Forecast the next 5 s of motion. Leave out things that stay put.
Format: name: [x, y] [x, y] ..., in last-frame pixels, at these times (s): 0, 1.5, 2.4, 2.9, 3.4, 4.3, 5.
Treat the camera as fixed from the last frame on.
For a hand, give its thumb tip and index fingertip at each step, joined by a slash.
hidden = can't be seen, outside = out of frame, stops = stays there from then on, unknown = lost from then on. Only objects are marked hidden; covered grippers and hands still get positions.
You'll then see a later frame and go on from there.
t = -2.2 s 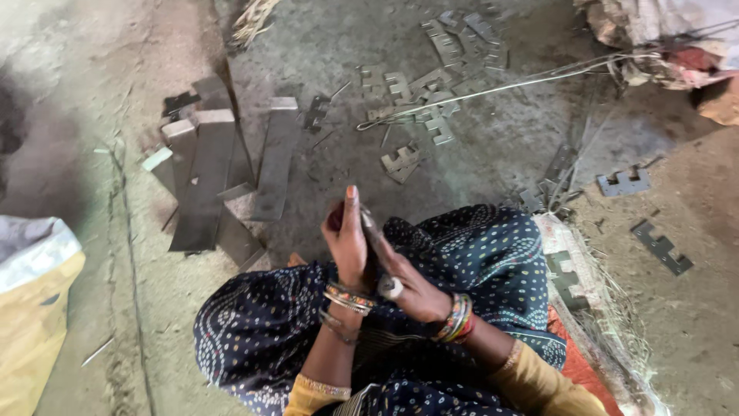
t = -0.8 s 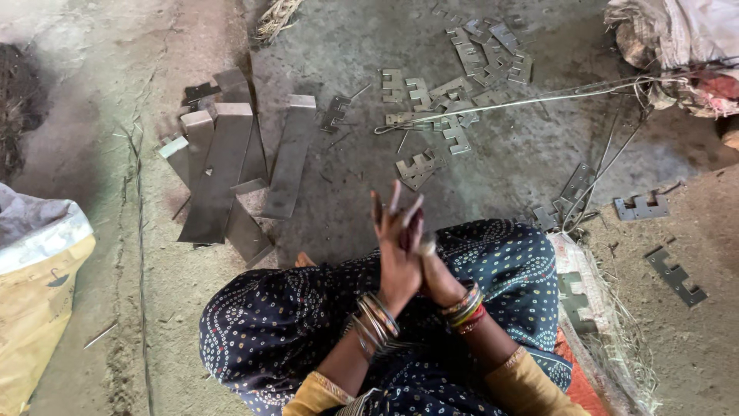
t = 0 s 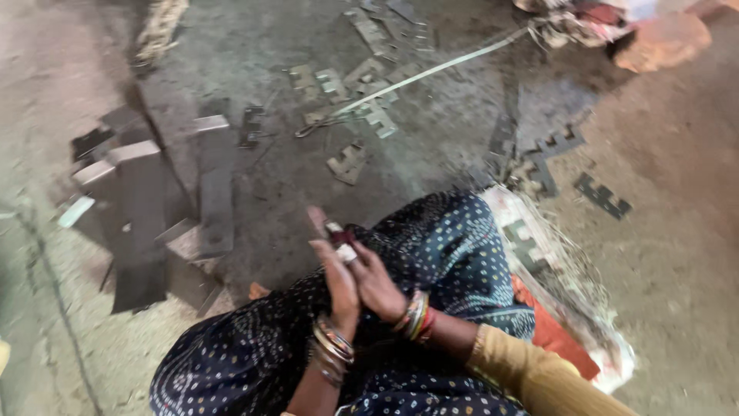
dark red cloth: [339, 240] [552, 332] hidden hidden hidden hidden hidden
E-shaped metal plate: [525, 245] [520, 231] [422, 112] stops
E-shaped metal plate: [473, 175] [473, 175] [473, 175] [473, 175] [473, 175] [389, 150] [287, 212]
left hand: [319, 244]/[314, 212] [257, 213]/[263, 216] [285, 212]/[288, 215] [288, 218]/[290, 219] [290, 220]/[291, 220] [296, 218]/[297, 218] [276, 215]/[283, 218]
right hand: [344, 252]/[332, 240] [524, 243]/[530, 240] [437, 173]/[462, 158] [450, 137]/[484, 129] [424, 146]/[427, 130] [392, 159]/[397, 151] [363, 170]/[344, 156]

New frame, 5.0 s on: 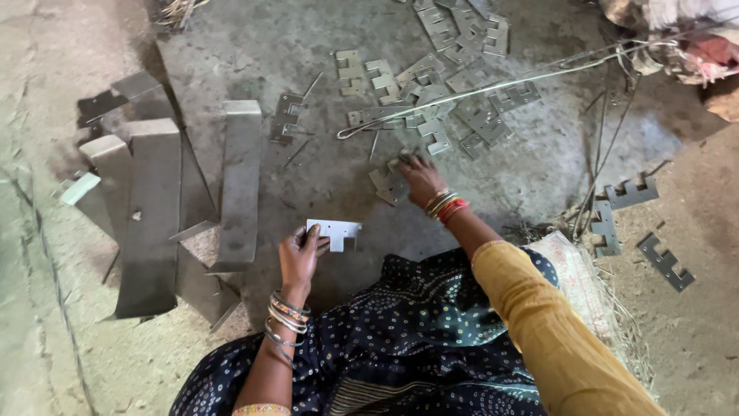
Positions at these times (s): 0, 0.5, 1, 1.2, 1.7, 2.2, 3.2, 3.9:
E-shaped metal plate: [334, 232] [324, 227] [329, 230] [328, 229] [326, 233] [330, 226] [328, 229] [382, 156]
E-shaped metal plate: [390, 181] [409, 168] [352, 192] [340, 223] [339, 222] [331, 206] [356, 202] [348, 205]
left hand: [317, 228]/[323, 230] [308, 228]/[315, 228] [314, 228]/[316, 239] [315, 227]/[318, 235] [316, 227]/[319, 236] [316, 225]/[317, 232] [325, 229]/[321, 233] [323, 217]/[325, 215]
right hand: [417, 182]/[397, 162] [418, 189]/[427, 173] [377, 210]/[383, 204] [364, 243]/[365, 236] [365, 247]/[366, 237] [361, 240]/[365, 235] [378, 221]/[378, 219] [431, 194]/[429, 181]

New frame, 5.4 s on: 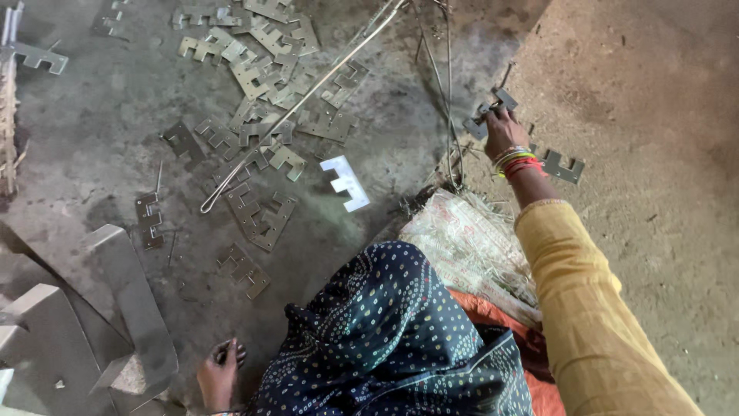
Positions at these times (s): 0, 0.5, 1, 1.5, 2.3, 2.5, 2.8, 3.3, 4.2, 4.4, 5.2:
long looped wire rod: [309, 95] [309, 95] [309, 95] [309, 95] [309, 95] [309, 95] [309, 95] [309, 95] [309, 95] [309, 95] [320, 113]
E-shaped metal plate: [561, 166] hidden hidden hidden hidden hidden [547, 160] [543, 159] [484, 167] [342, 189] [305, 181]
E-shaped metal plate: [492, 113] [471, 128] [464, 138] [468, 153] [469, 111] hidden hidden hidden hidden hidden hidden
left hand: [234, 340]/[236, 340] [231, 351]/[231, 351] [230, 351]/[228, 352] [233, 350]/[230, 352] [240, 347]/[236, 349] [237, 344]/[235, 344] [239, 335]/[238, 336] [239, 334]/[238, 334] [234, 331]/[232, 333] [225, 331]/[223, 331] [227, 313]/[224, 311]
right hand: [494, 136]/[487, 118] [489, 141]/[473, 124] [483, 143]/[460, 124] [486, 157]/[473, 130] [451, 108]/[456, 102] [480, 128]/[490, 111] [536, 174]/[556, 162] [537, 171]/[580, 157] [485, 168]/[485, 149] [371, 156]/[365, 134] [257, 145]/[265, 148]

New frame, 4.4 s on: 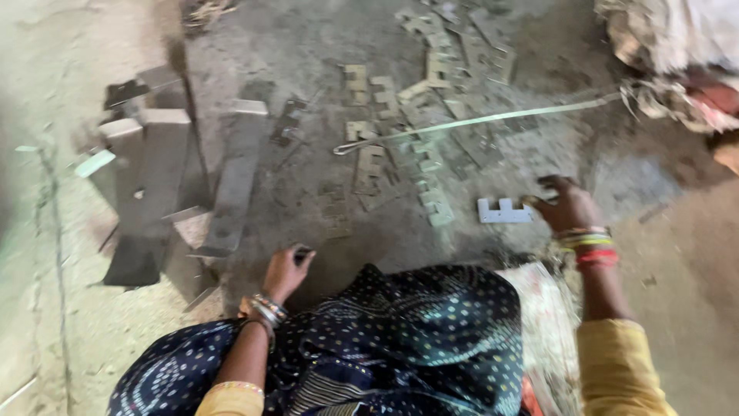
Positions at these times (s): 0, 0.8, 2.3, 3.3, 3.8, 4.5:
long looped wire rod: [485, 119] [488, 140] [356, 149] [249, 222] [330, 126] hidden
straw hand broom: [208, 14] [208, 14] [208, 14] [105, 63] [76, 82] [76, 82]
E-shaped metal plate: [505, 211] [487, 178] stops
left hand: [314, 253]/[309, 252] [336, 241]/[332, 237] [348, 239]/[343, 238] [345, 235]/[348, 229] [348, 233]/[343, 234] [349, 235]/[343, 234]
right hand: [536, 202]/[545, 182] [432, 130]/[433, 137] [374, 197]/[372, 205] [281, 249]/[276, 241] [390, 201]/[389, 203] [638, 260]/[648, 240]

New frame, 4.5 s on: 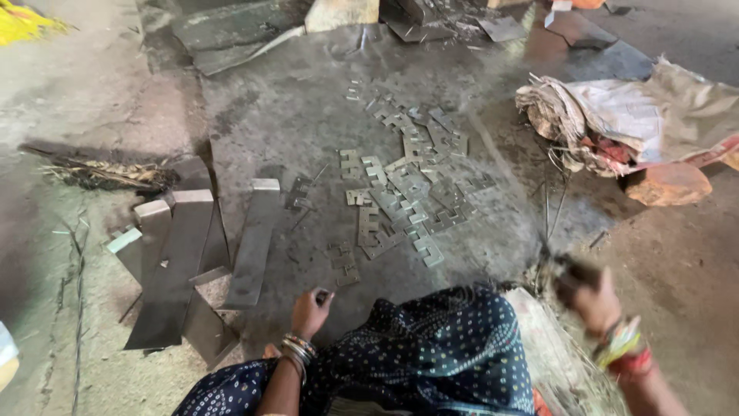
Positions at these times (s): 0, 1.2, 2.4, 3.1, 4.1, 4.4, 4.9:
left hand: [333, 292]/[327, 294] [335, 297]/[330, 291] [354, 321]/[351, 320] [324, 312]/[310, 283] [340, 291]/[323, 286] [392, 266]/[391, 273] [381, 259]/[380, 264]
right hand: [562, 266]/[565, 253] [370, 265]/[378, 246] [345, 311]/[335, 279] [339, 290]/[349, 258] [368, 259]/[373, 249] [394, 251]/[387, 248] [384, 260]/[380, 249]

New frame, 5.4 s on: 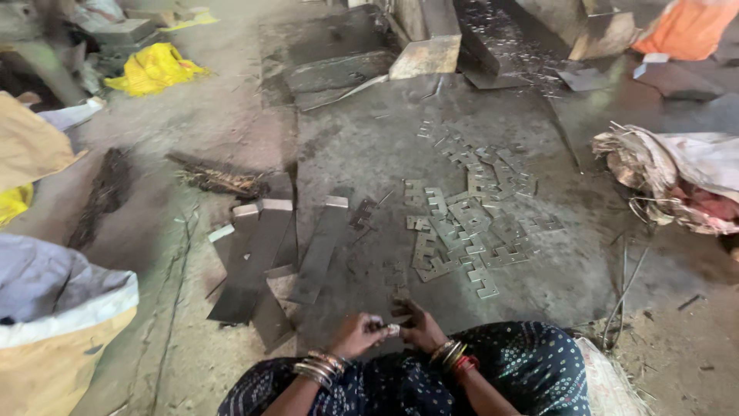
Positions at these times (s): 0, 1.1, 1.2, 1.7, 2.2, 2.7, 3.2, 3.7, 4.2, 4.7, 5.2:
short bent wire rod: [624, 287] hidden hidden [624, 266] [630, 265] [547, 207] [519, 193] [514, 212] [506, 234] [587, 252] [531, 251]
left hand: [392, 332]/[382, 334] [290, 295]/[287, 294] [291, 300]/[289, 303] [333, 304]/[334, 284] [321, 318]/[309, 308] [329, 321]/[324, 304] [328, 328]/[325, 317] [331, 326]/[327, 309] [343, 306]/[342, 280] stops
right hand: [391, 330]/[394, 299] [403, 303]/[412, 295] [421, 299]/[430, 287] [585, 298]/[616, 300] [596, 300]/[615, 310] [530, 235]/[548, 236] [503, 219]/[514, 210] [523, 247]/[537, 235] [512, 278]/[520, 259] [572, 293]/[596, 282] [546, 300]/[556, 279]

